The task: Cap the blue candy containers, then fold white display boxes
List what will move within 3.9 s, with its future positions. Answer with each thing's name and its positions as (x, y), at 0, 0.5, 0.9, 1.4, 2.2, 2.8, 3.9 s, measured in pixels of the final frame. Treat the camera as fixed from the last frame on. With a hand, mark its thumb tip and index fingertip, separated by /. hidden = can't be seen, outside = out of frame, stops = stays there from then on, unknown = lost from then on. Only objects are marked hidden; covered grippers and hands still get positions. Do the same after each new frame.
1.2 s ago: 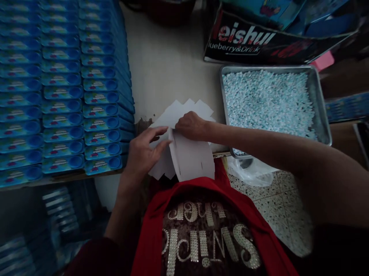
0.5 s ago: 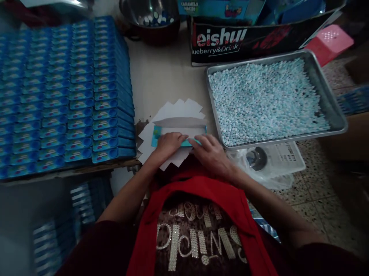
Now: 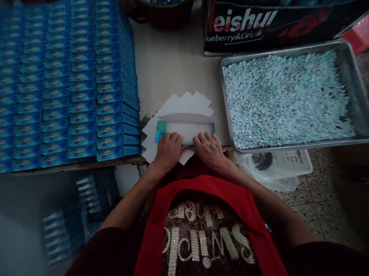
white and blue display box: (185, 131) (186, 134) (186, 137) (183, 131) (184, 141) (179, 137) (181, 135)
left hand: (188, 145)/(180, 142) (182, 145)/(181, 144) (170, 130)/(173, 137) (185, 149)/(191, 142) (198, 153)/(201, 151) (189, 149)/(192, 149) (184, 148)/(176, 149)
right hand: (192, 146)/(195, 144) (193, 151)/(196, 148) (202, 119)/(197, 128) (212, 123)/(212, 114) (205, 126)/(209, 121) (213, 114)/(218, 114) (188, 146)/(195, 139)

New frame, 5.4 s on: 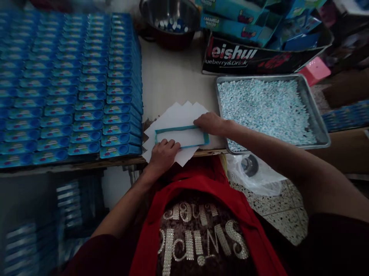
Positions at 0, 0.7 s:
left hand: (179, 148)/(176, 147) (173, 132)/(172, 123)

